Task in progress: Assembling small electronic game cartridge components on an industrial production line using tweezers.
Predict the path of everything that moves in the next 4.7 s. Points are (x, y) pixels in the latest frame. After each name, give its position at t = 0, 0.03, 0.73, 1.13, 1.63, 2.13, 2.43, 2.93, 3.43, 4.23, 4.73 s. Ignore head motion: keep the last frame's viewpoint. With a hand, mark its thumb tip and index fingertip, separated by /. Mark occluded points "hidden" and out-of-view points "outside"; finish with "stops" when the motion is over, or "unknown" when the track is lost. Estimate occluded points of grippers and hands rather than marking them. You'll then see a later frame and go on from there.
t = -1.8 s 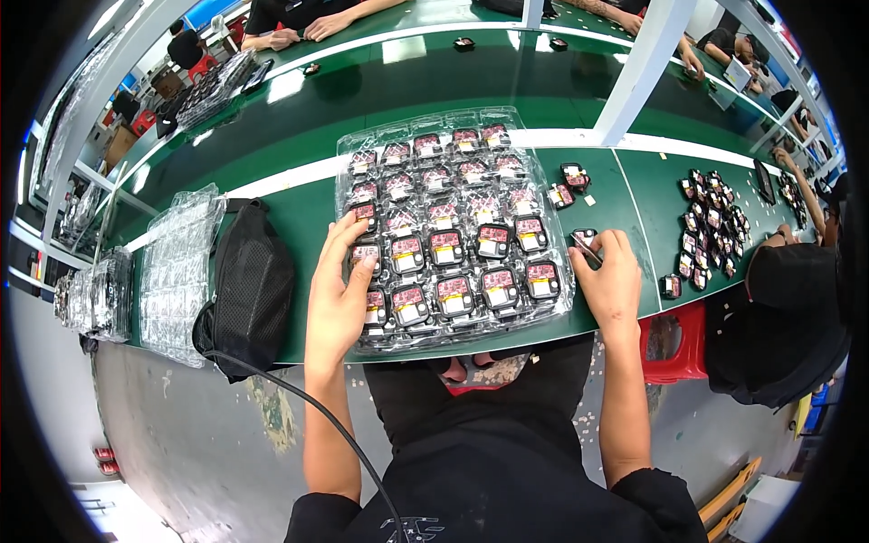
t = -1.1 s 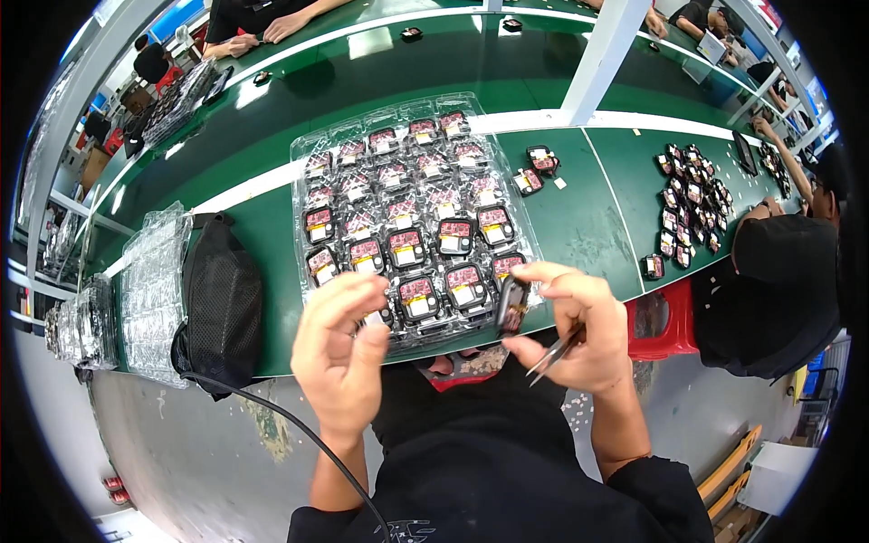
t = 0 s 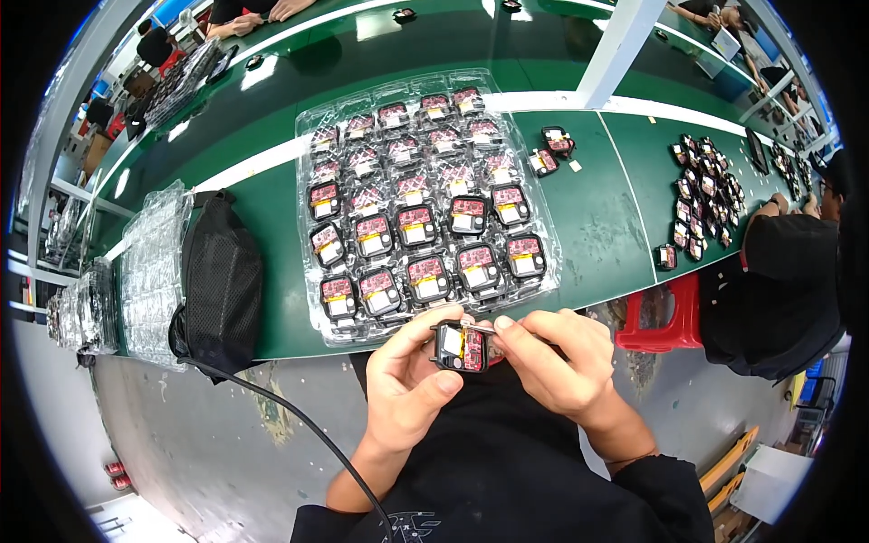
metal tweezers: (481, 329) (480, 328) (476, 328) (472, 326) (566, 266) (546, 185) (543, 185) (558, 205) (618, 277) (499, 307) (483, 319)
black module with red circuit board: (462, 348) (461, 347) (462, 346) (459, 344) (390, 296) (365, 187) stops
black module with red circuit board: (542, 162) (542, 162) (542, 162) (542, 162) (542, 162) (539, 163) (543, 165) (560, 200) (582, 228) (457, 333) (464, 339)
left hand: (453, 380)/(452, 305) (454, 381)/(454, 306) (469, 376)/(448, 305) (466, 374)/(445, 302) (407, 321)/(362, 261) (374, 200)/(362, 190) (369, 203)/(360, 188) (378, 195)/(369, 191) (436, 251)/(433, 207) (453, 371)/(434, 286) (476, 374)/(447, 297)
right hand: (500, 342)/(500, 317) (500, 342)/(500, 317) (492, 340)/(496, 321) (490, 339)/(493, 322) (552, 267)/(558, 251) (550, 195)/(546, 160) (541, 198)/(544, 171) (553, 208)/(564, 198) (563, 257)/(597, 224) (505, 321)/(513, 291) (507, 335)/(499, 308)

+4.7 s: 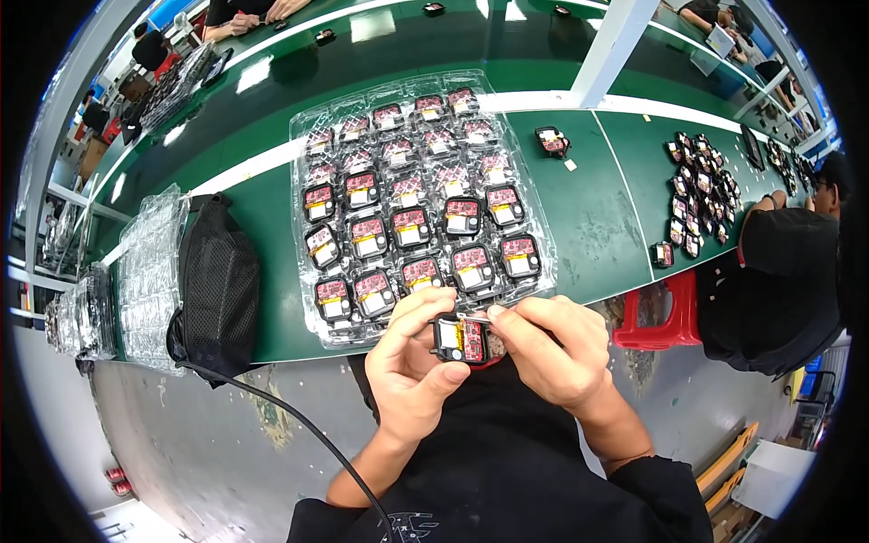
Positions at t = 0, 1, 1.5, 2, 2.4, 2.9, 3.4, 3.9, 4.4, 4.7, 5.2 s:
metal tweezers: (479, 319) (476, 320) (473, 317) (490, 337) (437, 227) hidden hidden hidden (507, 405) (492, 412) (464, 377)
black module with red circuit board: (460, 339) (460, 339) (457, 336) (449, 352) (412, 190) (401, 180) stops
black module with red circuit board: (551, 140) (551, 140) (551, 140) (551, 140) (551, 140) (551, 140) (554, 139) (533, 179) (437, 347) (434, 346) (424, 360)
left hand: (474, 374)/(443, 297) (475, 367)/(448, 298) (466, 361)/(441, 298) (467, 368)/(430, 324) (460, 362)/(398, 324) (467, 365)/(432, 338) (444, 378)/(407, 348) (442, 380)/(405, 345) (421, 367)/(399, 312) (414, 355)/(400, 311) (428, 401)/(402, 321)
right hand: (504, 335)/(495, 308) (496, 327)/(493, 313) (501, 332)/(488, 313) (483, 377)/(492, 329) (439, 212)/(433, 196) (446, 204)/(419, 194) (557, 142)/(571, 118) (541, 208)/(558, 161) (450, 378)/(464, 341) (449, 368)/(463, 349) (449, 395)/(451, 329)

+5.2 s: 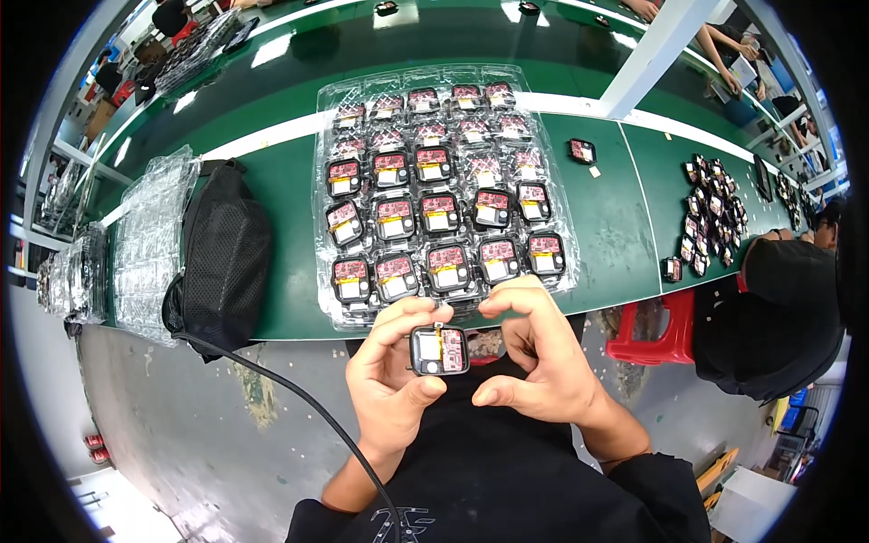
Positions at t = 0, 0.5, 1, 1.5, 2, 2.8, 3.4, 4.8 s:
metal tweezers: (482, 370) (457, 332) (457, 331) (459, 331) (458, 330) (476, 177) (584, 140) (481, 339)
black module with red circuit board: (439, 350) (429, 348) (434, 350) (436, 350) (427, 351) (474, 158) stops
black module with red circuit board: (581, 151) (581, 151) (581, 151) (581, 151) (581, 151) (581, 151) (581, 148) (440, 351)
left hand: (449, 392)/(423, 307) (430, 388)/(411, 304) (441, 385)/(422, 309) (455, 383)/(426, 307) (449, 382)/(417, 310) (482, 379)/(412, 329) (463, 387)/(389, 329) (429, 378)/(428, 312)
right hand: (466, 387)/(476, 319) (488, 344)/(482, 322) (484, 341)/(483, 323) (482, 339)/(482, 328) (486, 336)/(480, 316) (510, 180)/(489, 166) (580, 147)/(585, 131) (495, 349)/(491, 324)

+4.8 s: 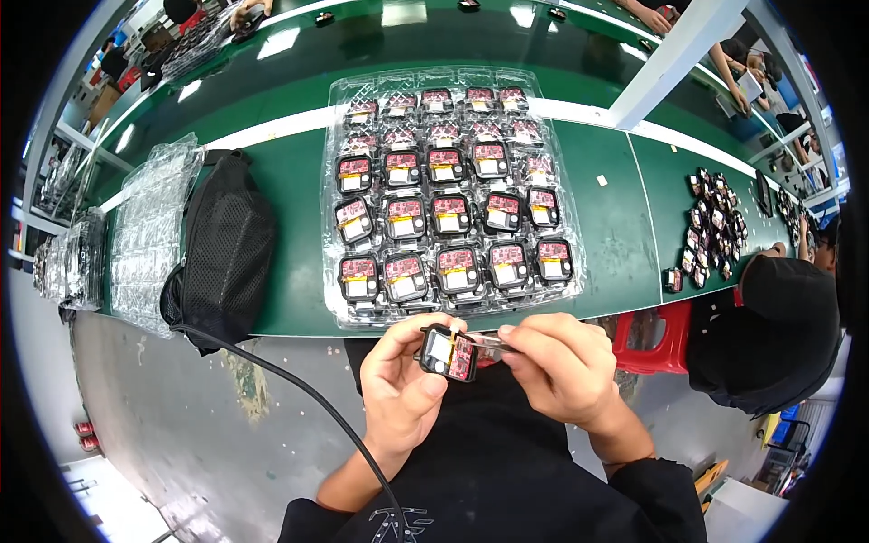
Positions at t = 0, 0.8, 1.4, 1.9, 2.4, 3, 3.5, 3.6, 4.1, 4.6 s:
metal tweezers: (489, 342) (496, 333) (495, 324) (495, 330) (490, 327) (504, 322) hidden hidden hidden (684, 272)
black module with red circuit board: (448, 353) (457, 380) (458, 370) (459, 370) (459, 384) (455, 368) hidden hidden hidden hidden
left hand: (436, 380)/(436, 313) (468, 406)/(446, 354) (464, 408)/(434, 339) (463, 406)/(434, 339) (463, 410)/(451, 358) (464, 400)/(438, 345) (462, 391)/(451, 351) (462, 388)/(452, 349) (443, 378)/(444, 346) (427, 380)/(443, 359)
right hand: (502, 353)/(500, 328) (465, 362)/(458, 369) (465, 360)/(467, 361) (465, 360)/(466, 357) (468, 360)/(462, 358) (471, 360)/(449, 341) unknown

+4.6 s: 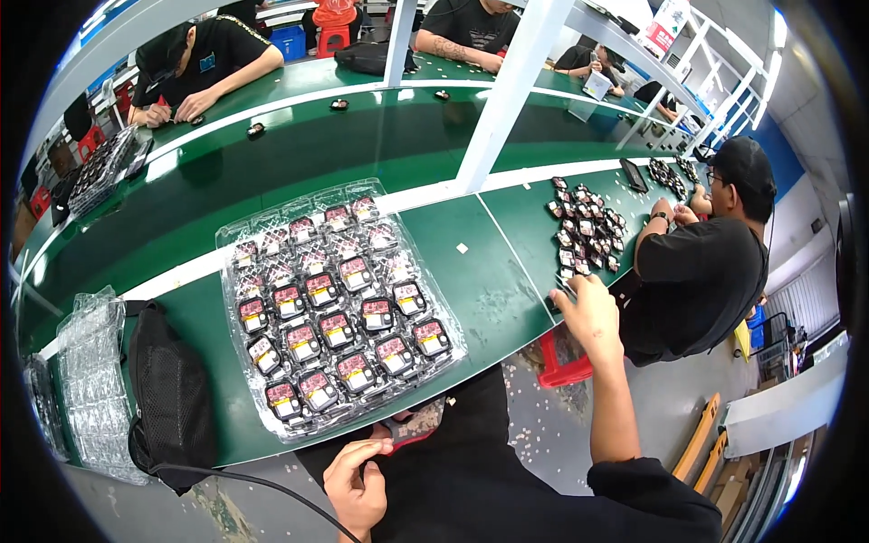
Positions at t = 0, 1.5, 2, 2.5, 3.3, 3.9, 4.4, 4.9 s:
metal tweezers: (566, 286) (401, 425) (404, 424) (403, 423) (428, 420) (440, 387) (409, 249) (514, 256)
black module with red circuit board: (558, 297) (381, 439) (386, 440) (388, 438) (392, 439) (405, 399) (391, 262) (393, 262)
left hand: (372, 464)/(377, 443) (401, 461)/(355, 416) (406, 464)/(362, 417) (412, 461)/(366, 417) (385, 444)/(380, 408) (397, 444)/(372, 402) (395, 453)/(374, 420) (384, 456)/(369, 429)
right hand: (557, 293)/(571, 286) (420, 433)/(420, 415) (421, 426)/(421, 416) (420, 426)/(420, 415) (414, 441)/(408, 414) (422, 401)/(423, 383) (401, 256)/(415, 255) (517, 264)/(520, 253)

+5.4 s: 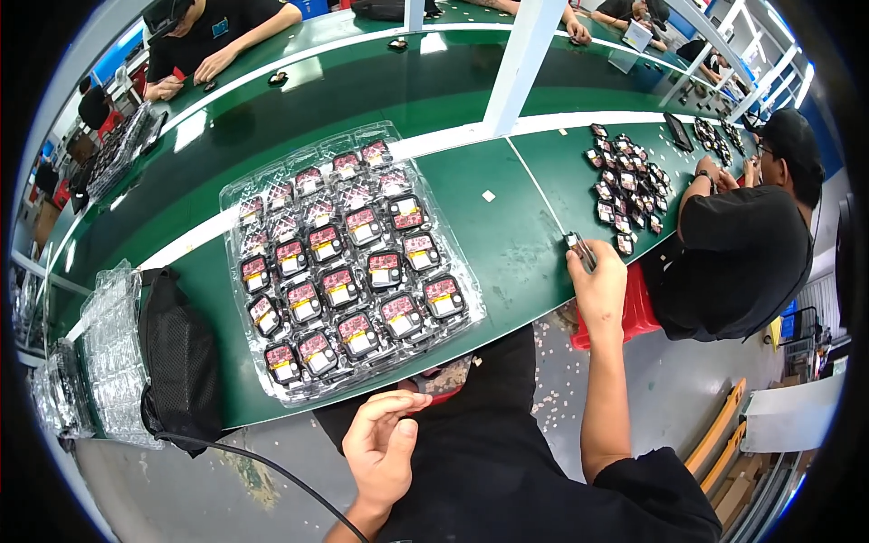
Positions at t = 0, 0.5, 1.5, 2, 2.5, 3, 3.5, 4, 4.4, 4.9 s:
metal tweezers: (584, 254) (459, 416) (413, 391) (406, 388) (429, 386) (436, 389) (416, 347) (383, 153) (497, 151) (611, 245)
black module with red circuit board: (576, 244) (408, 413) (396, 408) (393, 404) (381, 407) (384, 415) (383, 376) (389, 175) (382, 177) (382, 177)
left hand: (412, 420)/(404, 400) (409, 436)/(394, 379) (390, 434)/(383, 376) (383, 422)/(370, 371) (352, 427)/(359, 370) (375, 415)/(374, 387) (378, 430)/(347, 380) (385, 423)/(369, 387) (386, 420)/(373, 389) (406, 418)/(398, 393)
right hand: (573, 256)/(582, 245) (424, 450)/(427, 404) (432, 392)/(430, 379) (427, 395)/(421, 381) (435, 393)/(429, 377) (438, 400)/(430, 382) (403, 362)/(398, 342) (388, 163)/(379, 150) (496, 159)/(494, 148) (602, 246)/(615, 240)

